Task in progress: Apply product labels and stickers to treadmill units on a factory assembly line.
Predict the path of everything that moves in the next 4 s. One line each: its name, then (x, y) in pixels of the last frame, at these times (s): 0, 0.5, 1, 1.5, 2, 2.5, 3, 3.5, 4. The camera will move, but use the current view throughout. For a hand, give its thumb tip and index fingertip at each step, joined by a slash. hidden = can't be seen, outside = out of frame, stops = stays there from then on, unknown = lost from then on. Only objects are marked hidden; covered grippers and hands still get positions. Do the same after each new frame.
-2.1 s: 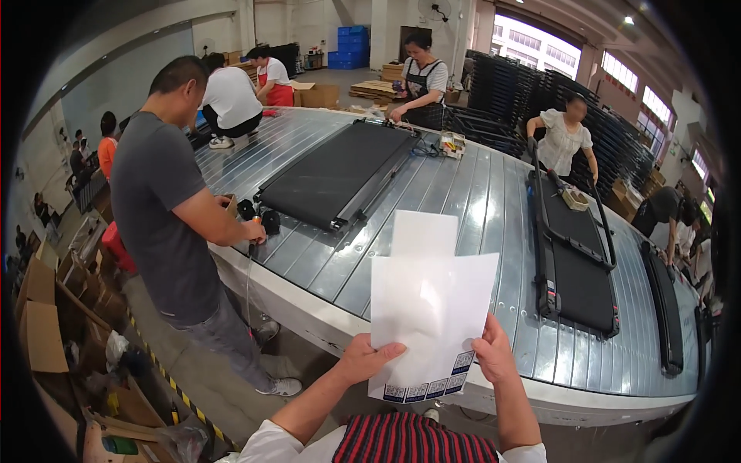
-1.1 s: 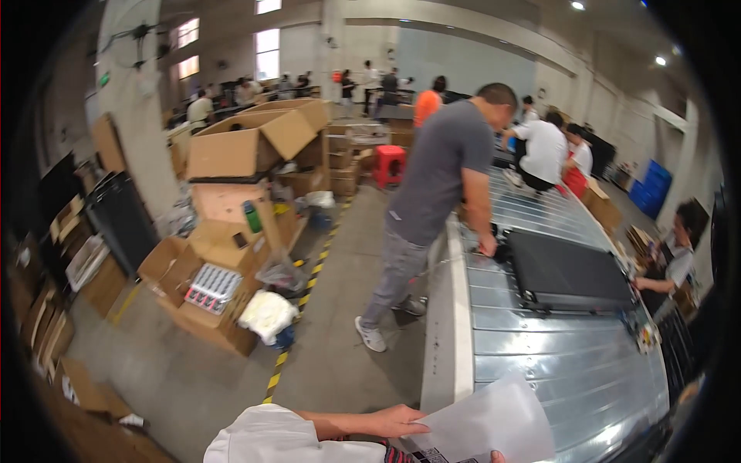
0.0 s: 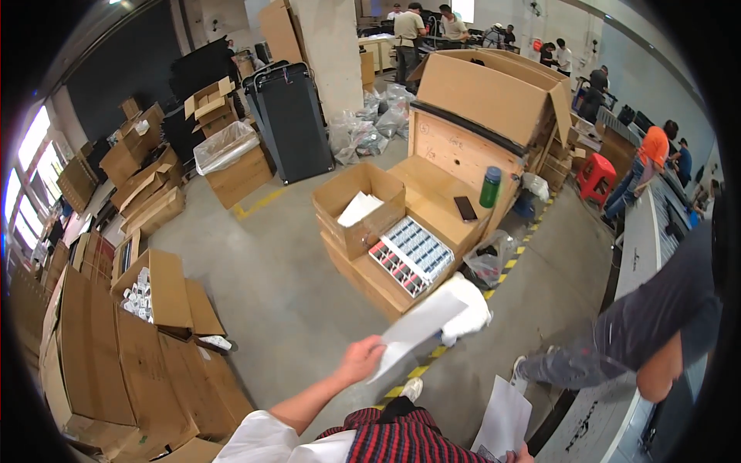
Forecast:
large white sheet of blue QR labels: (504, 422) (489, 305) (465, 296) (476, 296) (480, 350) (467, 330) (462, 275) (517, 389) outside
narrow blank white backing strip: (417, 326) (344, 197) (363, 218) (368, 202) (368, 202) (368, 202) (368, 202) hidden hidden
strip of red and black warning stickers: (397, 269) (397, 269) (397, 269) (397, 269) (394, 276) (392, 274) (468, 294) (479, 403) outside
left hand: (383, 350)/(383, 345) (327, 204)/(323, 204) (349, 217)/(346, 215) (396, 265)/(398, 260) (418, 299)/(414, 281) (400, 277)/(396, 276) (425, 299)/(426, 297) (504, 362)/(522, 357) outside
right hand: (512, 452)/(516, 446) (508, 335)/(511, 317) (477, 314)/(487, 300) (475, 309)/(480, 310) (474, 367)/(481, 367) (461, 348)/(465, 349) (472, 305)/(470, 303) (471, 417)/(490, 430) outside

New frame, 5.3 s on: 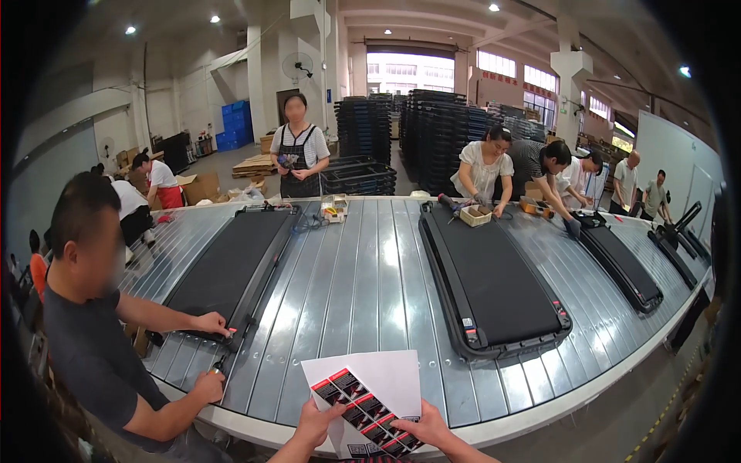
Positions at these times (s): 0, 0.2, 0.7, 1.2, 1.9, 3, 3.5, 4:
large white sheet of blue QR labels: (373, 388) (383, 373) (361, 374) (394, 426) hidden hidden outside (519, 435)
single red and black warning sticker: hidden hidden (431, 366) (364, 378) (412, 410) outside outside (476, 432)
left hand: (345, 407)/(341, 392) (362, 394)/(356, 377) (350, 376)/(356, 366) (372, 425)/(383, 419) (443, 438)/(447, 430) outside outside (509, 440)/(506, 431)
right hand: (393, 423)/(399, 401) (401, 408)/(406, 388) (435, 378)/(434, 375) (379, 391)/(375, 380) (439, 431)/(418, 419) outside outside (502, 433)/(482, 433)

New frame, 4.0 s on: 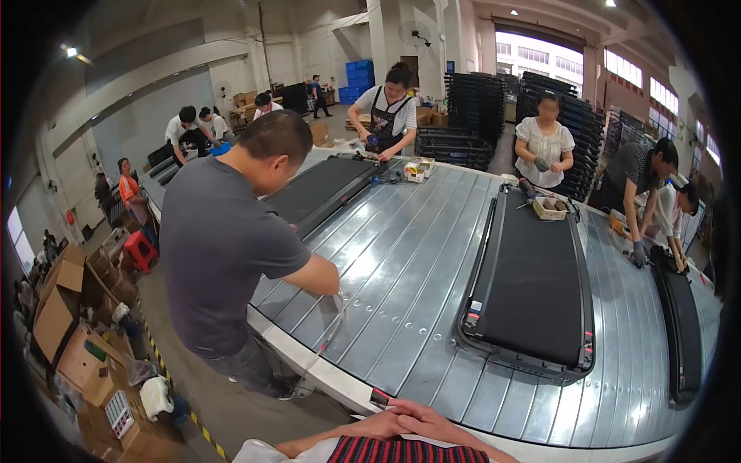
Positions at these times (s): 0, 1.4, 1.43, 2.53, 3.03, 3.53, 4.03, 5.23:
large white sheet of blue QR labels: (426, 440) (444, 422) (444, 421) (422, 422) (405, 422) (339, 414) (284, 412) (265, 361)
single red and black warning sticker: (380, 398) (399, 381) (398, 380) (380, 380) (358, 386) (300, 382) (247, 376) (245, 328)
left hand: (410, 436)/(420, 427) (426, 426)/(431, 422) (426, 425)/(432, 421) (410, 426)/(416, 423) (387, 427)/(398, 422) (326, 414)/(336, 411) (273, 409)/(282, 405) (255, 360)/(263, 358)
right hand: (399, 418)/(388, 406) (418, 399)/(408, 389) (418, 398)/(407, 388) (398, 396)/(388, 387) (376, 396)/(367, 391) (314, 390)/(309, 388) (254, 382)/(255, 381) (249, 335)/(251, 335)

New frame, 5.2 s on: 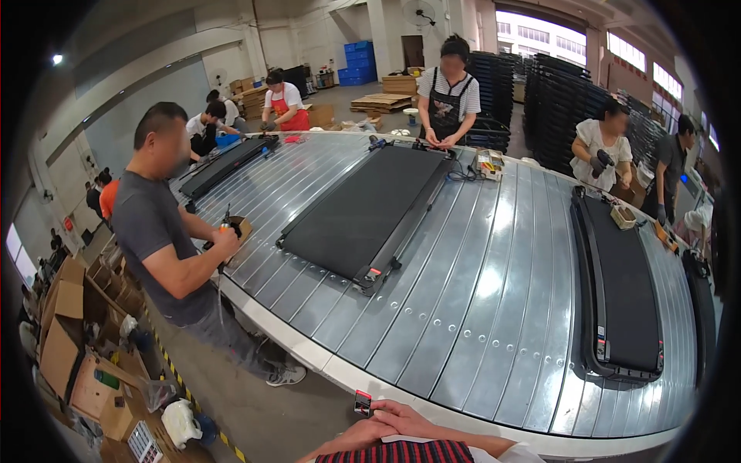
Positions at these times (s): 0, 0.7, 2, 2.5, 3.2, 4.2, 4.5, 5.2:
large white sheet of blue QR labels: (405, 440) (389, 390) (346, 306) (350, 294) stops
strip of red and black warning stickers: hidden hidden (310, 280) hidden hidden (362, 294) stops
single red and black warning sticker: (362, 403) (376, 322) (385, 263) stops
left hand: (391, 441)/(401, 436) (376, 379)/(390, 374) (341, 298)/(343, 299) (347, 285)/(349, 285) (349, 283)/(352, 283) (361, 287)/(364, 287) stops
right hand: (377, 414)/(370, 409) (380, 351)/(385, 336) (397, 274)/(396, 278) (391, 270)/(392, 273) (392, 271)/(392, 274) stops

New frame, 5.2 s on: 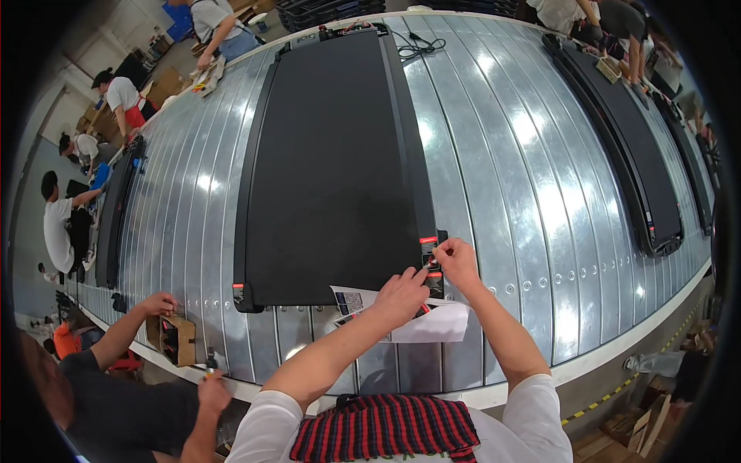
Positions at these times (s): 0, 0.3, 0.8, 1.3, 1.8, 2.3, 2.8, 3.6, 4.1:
large white sheet of blue QR labels: (411, 322) (410, 321) (411, 323) (412, 320) (397, 349) (272, 316) (245, 320) (219, 354) (225, 359)
strip of red and black warning stickers: (424, 309) (423, 310) (422, 312) (421, 309) (369, 350) (279, 348) (255, 351) hidden hidden
single red and black warning sticker: (428, 249) (427, 250) (428, 250) (430, 247) (438, 249) (419, 284) stops
left hand: (412, 301)/(417, 298) (412, 302)/(417, 298) (413, 304)/(418, 300) (415, 302)/(418, 297) (372, 337)/(370, 331) (254, 336)/(257, 314) (250, 365)/(251, 338) (278, 411)/(276, 367) (287, 417)/(276, 368)
right hand: (437, 250)/(440, 253) (436, 251)/(440, 253) (437, 252)/(443, 254) (426, 252)/(448, 236) (442, 253)/(460, 248) (321, 347)/(319, 332) (292, 348)/(291, 340) (295, 397)/(282, 379) (306, 394)/(292, 376)

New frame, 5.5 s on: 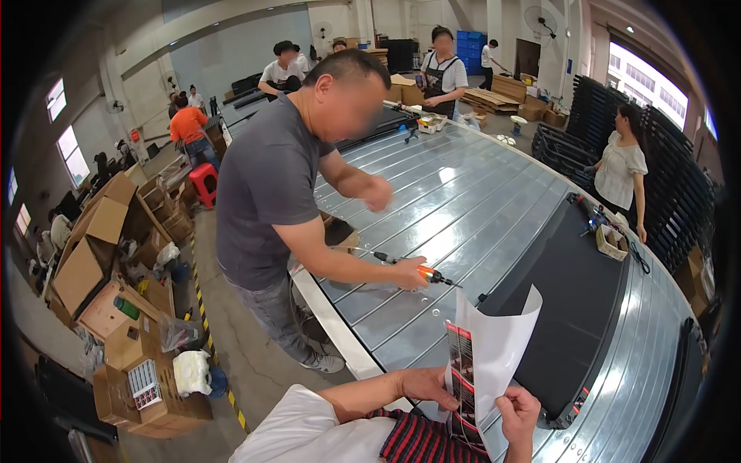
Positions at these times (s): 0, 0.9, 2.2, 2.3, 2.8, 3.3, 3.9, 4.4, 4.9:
large white sheet of blue QR labels: (492, 353) (508, 316) (476, 317) (486, 321) (495, 328) (523, 344) (441, 371) (476, 366) (478, 364)
strip of red and black warning stickers: (463, 384) (470, 355) (466, 342) (473, 346) (473, 350) (493, 351) (446, 362) (448, 324) (449, 324)
single blue and white QR sticker: hidden hidden (453, 377) (452, 380) (447, 369) (457, 359) (528, 352) (512, 344) (512, 343)
left hand: (456, 409)/(479, 394) (465, 367)/(476, 343) (471, 360)/(473, 352) (476, 363)/(481, 355) (468, 362)/(472, 357) (480, 368)/(482, 362) (442, 350)/(443, 350) (474, 351)/(476, 351) (476, 351)/(478, 351)
right hand: (499, 399)/(499, 395) (540, 370)/(534, 370) (458, 380)/(462, 378) (452, 389)/(455, 385) (473, 367)/(474, 364) (473, 363)/(474, 356) (533, 357)/(532, 361) (519, 345)/(517, 349) (518, 345)/(516, 349)

